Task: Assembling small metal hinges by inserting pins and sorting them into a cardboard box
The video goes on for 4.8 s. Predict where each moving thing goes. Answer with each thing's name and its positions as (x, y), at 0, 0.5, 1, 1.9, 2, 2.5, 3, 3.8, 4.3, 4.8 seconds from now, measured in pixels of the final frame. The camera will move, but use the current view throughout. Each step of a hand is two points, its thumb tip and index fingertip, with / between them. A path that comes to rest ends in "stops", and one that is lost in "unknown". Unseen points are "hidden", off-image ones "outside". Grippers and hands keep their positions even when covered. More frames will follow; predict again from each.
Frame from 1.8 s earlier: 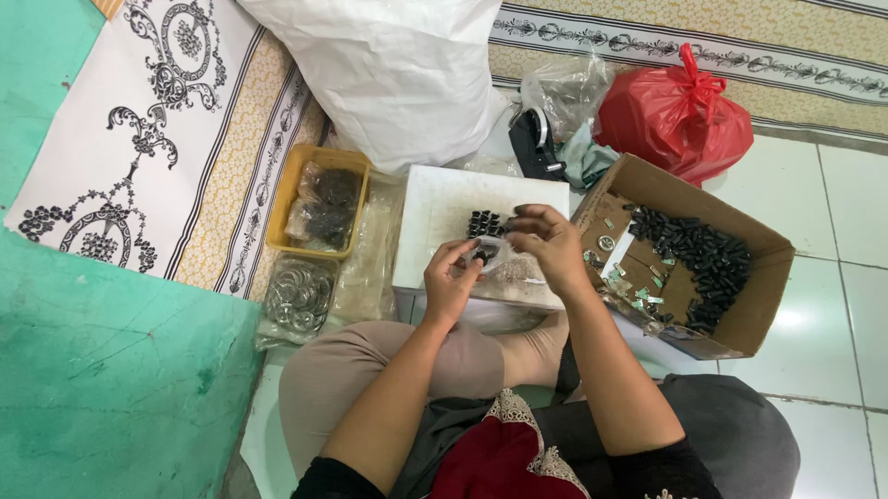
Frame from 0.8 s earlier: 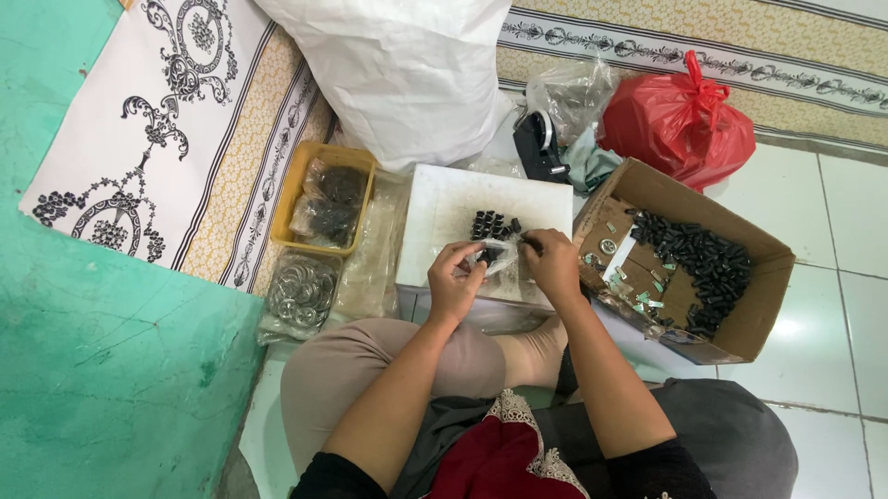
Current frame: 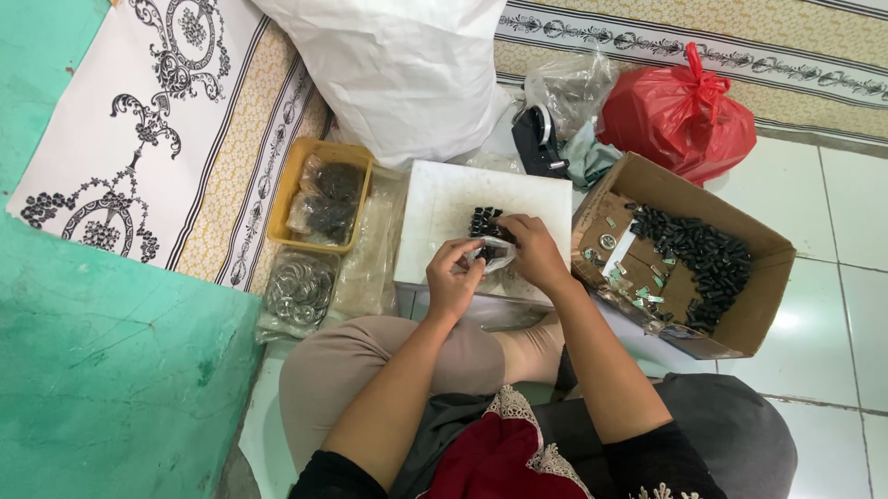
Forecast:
small clear plastic bag: (493, 255) (492, 255) (494, 254) (482, 253) (482, 252) (479, 253) (483, 250) (473, 251) (459, 243) (468, 244)
left hand: (482, 260)/(483, 242) (482, 260)/(483, 242) (485, 263)/(481, 242) (476, 260)/(475, 240) (474, 260)/(473, 240) (464, 257)/(469, 242) (473, 258)/(471, 241) (459, 253)/(460, 237) (447, 247)/(448, 233) (457, 246)/(455, 225)
right hand: (503, 244)/(498, 222) (500, 250)/(502, 235) (514, 232)/(522, 216) (491, 246)/(487, 236) (500, 224)/(497, 214) (492, 225)/(472, 219) (504, 225)/(497, 207) (491, 219)/(488, 204) (478, 247)/(473, 233) (493, 224)/(496, 205)

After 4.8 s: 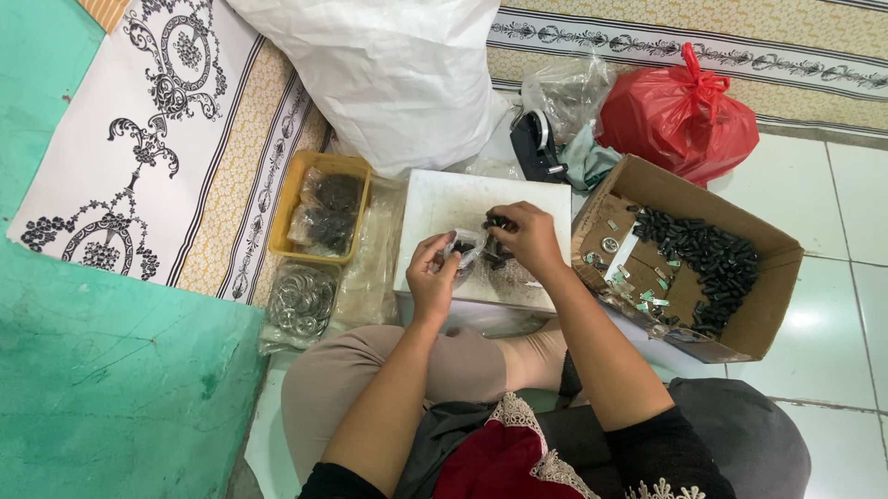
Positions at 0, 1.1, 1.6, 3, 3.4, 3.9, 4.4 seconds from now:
bunch of small black hinge parts: (497, 236) (491, 253) (497, 263) (517, 242) (486, 245) (474, 247) (474, 248)
left hand: (454, 253)/(451, 232) (453, 255)/(448, 235) (461, 256)/(456, 237) (473, 261)/(466, 238) (473, 260)/(465, 236) (468, 259)/(459, 234) (466, 258)/(458, 235)
right hand: (489, 230)/(492, 211) (489, 250)/(480, 236) (494, 277)/(490, 252) (505, 255)/(508, 237) (478, 254)/(474, 236) (478, 243)/(469, 228) (500, 231)/(500, 218)

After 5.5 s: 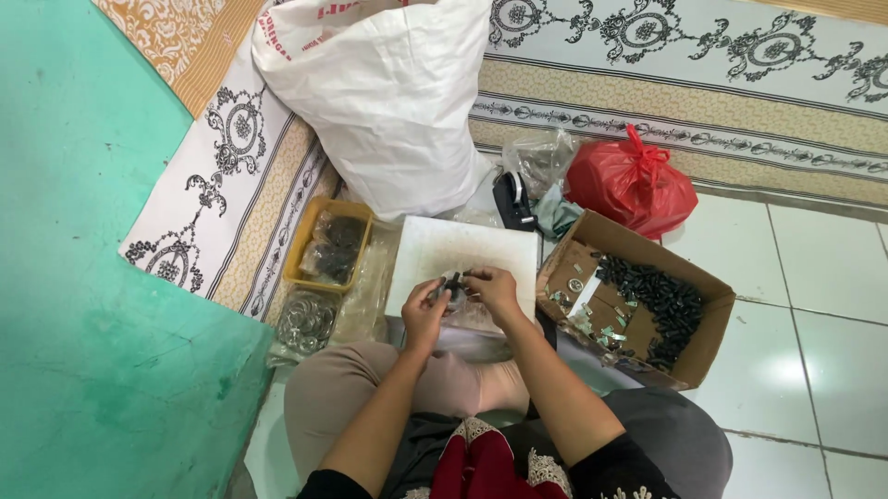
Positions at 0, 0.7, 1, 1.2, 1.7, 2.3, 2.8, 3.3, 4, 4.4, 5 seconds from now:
small clear plastic bag: (454, 288) (477, 282) (479, 294) (476, 297) (467, 293) (467, 285) (463, 287) (468, 286) (464, 286) (467, 290) (473, 290)
bunch of small black hinge parts: (454, 286) (476, 295) (477, 304) (471, 310) (464, 310) (464, 299) (461, 299) (467, 299) (462, 298) (467, 294) (471, 297)
left hand: (446, 290)/(442, 279) (454, 275)/(459, 249) (462, 277)/(467, 252) (462, 280)/(467, 251) (460, 269)/(455, 266) (442, 262)/(455, 261) (458, 254)/(446, 242) (470, 249)/(462, 228) (458, 261)/(446, 223) (447, 272)/(467, 259) (451, 290)/(470, 272)
right hand: (463, 279)/(467, 273) (499, 252)/(497, 239) (498, 286)/(499, 274) (498, 281)/(502, 273) (485, 274)/(496, 229) (504, 248)/(494, 239) (476, 259)/(480, 251) (479, 247)/(483, 240) (473, 260)/(478, 241) (488, 279)/(471, 265) (537, 214)/(533, 205)

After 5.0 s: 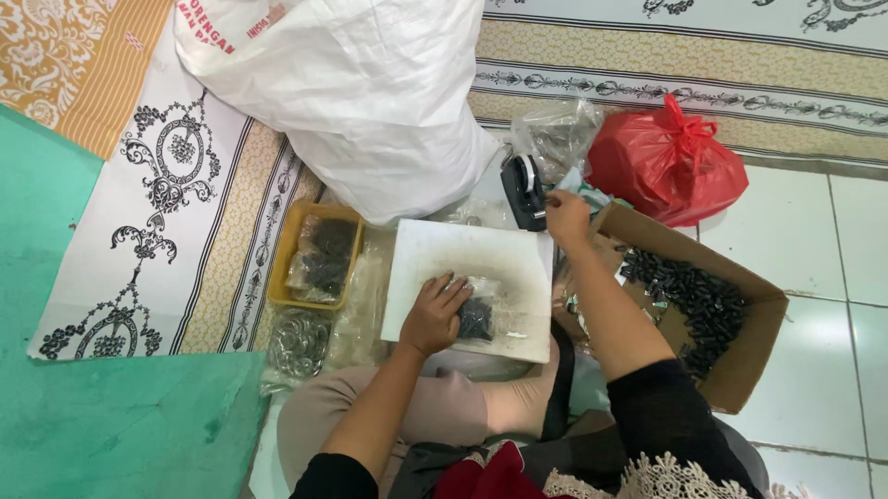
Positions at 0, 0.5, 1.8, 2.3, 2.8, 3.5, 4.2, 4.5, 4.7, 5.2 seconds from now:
small clear plastic bag: (476, 310) (477, 311) (477, 309) (470, 313) (471, 309) (468, 301) (440, 311) (361, 290) (318, 274) (309, 273)
bunch of small black hinge parts: (475, 319) (475, 318) (476, 317) (471, 319) (470, 316) (478, 304) (444, 311) (370, 291) (329, 275) (319, 275)
left hand: (451, 311)/(472, 290) (452, 310)/(473, 287) (457, 310)/(467, 292) (455, 311)/(466, 298) (448, 287)/(449, 265) (436, 287)/(442, 265) (411, 295)/(412, 299) (331, 287)/(328, 285) (281, 273)/(271, 277) (362, 308)/(348, 291)
right hand: (551, 205)/(547, 193) (542, 200)/(567, 183) (473, 294)/(509, 264) (474, 299)/(492, 245) (478, 299)/(530, 272) (482, 329)/(482, 302) (456, 308)/(468, 301) (374, 299)/(383, 279) (330, 283)/(342, 261) (421, 312)/(423, 293)

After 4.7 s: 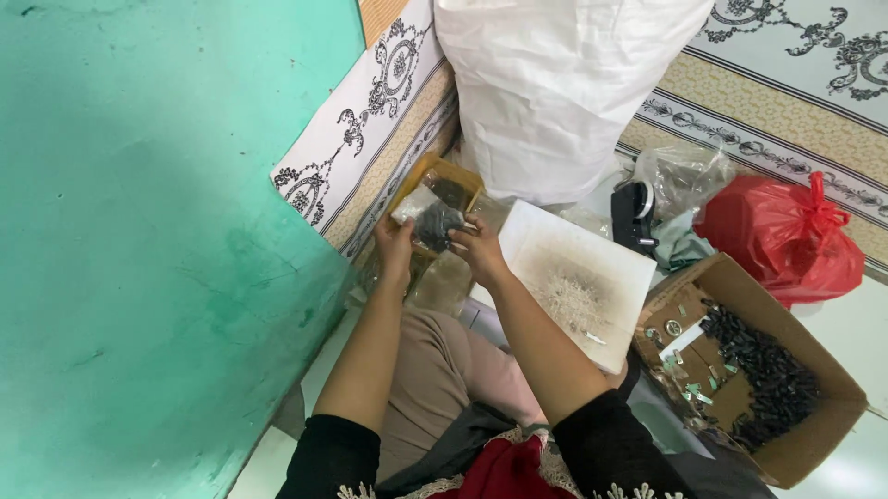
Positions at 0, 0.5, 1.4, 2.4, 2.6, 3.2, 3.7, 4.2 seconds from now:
small metal hinge: hidden hidden (686, 386) (675, 370) (668, 368) (646, 366) (614, 355) (573, 335)
left hand: (407, 207)/(391, 208) (469, 262)/(460, 244) (712, 388)/(714, 384) (707, 379)/(708, 367) (692, 374)/(695, 366) (677, 388)/(673, 363) (639, 373)/(631, 351) (588, 347)/(581, 328)
right hand: (447, 231)/(459, 216) (516, 286)/(520, 270) (727, 405)/(722, 406) (716, 377)/(718, 374) (709, 381)/(709, 379) (688, 381)/(701, 364) (649, 371)/(673, 348) (600, 349)/(609, 316)

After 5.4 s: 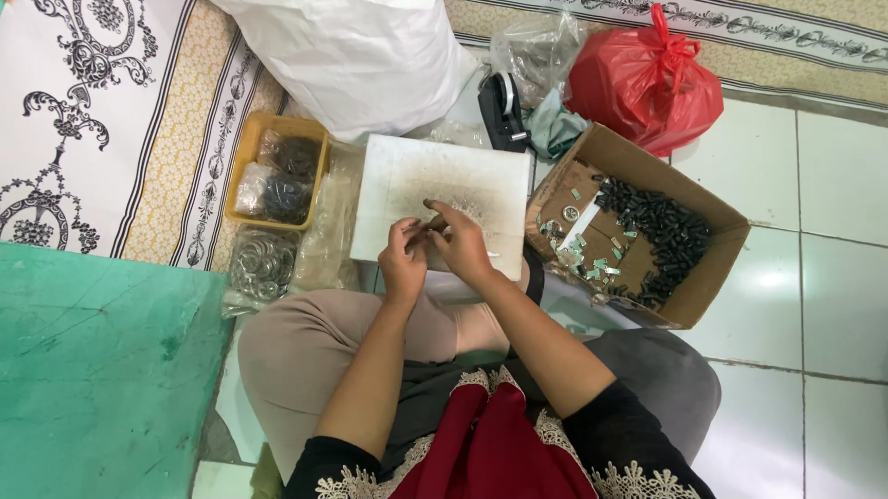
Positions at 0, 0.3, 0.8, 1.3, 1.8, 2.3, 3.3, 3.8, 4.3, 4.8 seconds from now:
small metal hinge: hidden hidden hidden hidden hidden (577, 267) (543, 274) (497, 272) (447, 259) (422, 226)
left hand: (419, 241)/(415, 221) (405, 242)/(402, 220) (417, 244)/(416, 225) (620, 256)/(629, 250) (565, 271)/(565, 263) (566, 268)/(569, 263) (542, 276)/(540, 267) (494, 277)/(490, 266) (448, 263)/(445, 253) (413, 235)/(409, 208)
right hand: (431, 233)/(428, 202) (419, 242)/(413, 209) (464, 244)/(467, 209) (602, 271)/(603, 260) (608, 272)/(601, 266) (596, 268)/(593, 269) (548, 274)/(550, 270) (504, 271)/(504, 268) (453, 257)/(452, 249) (429, 230)/(432, 220)

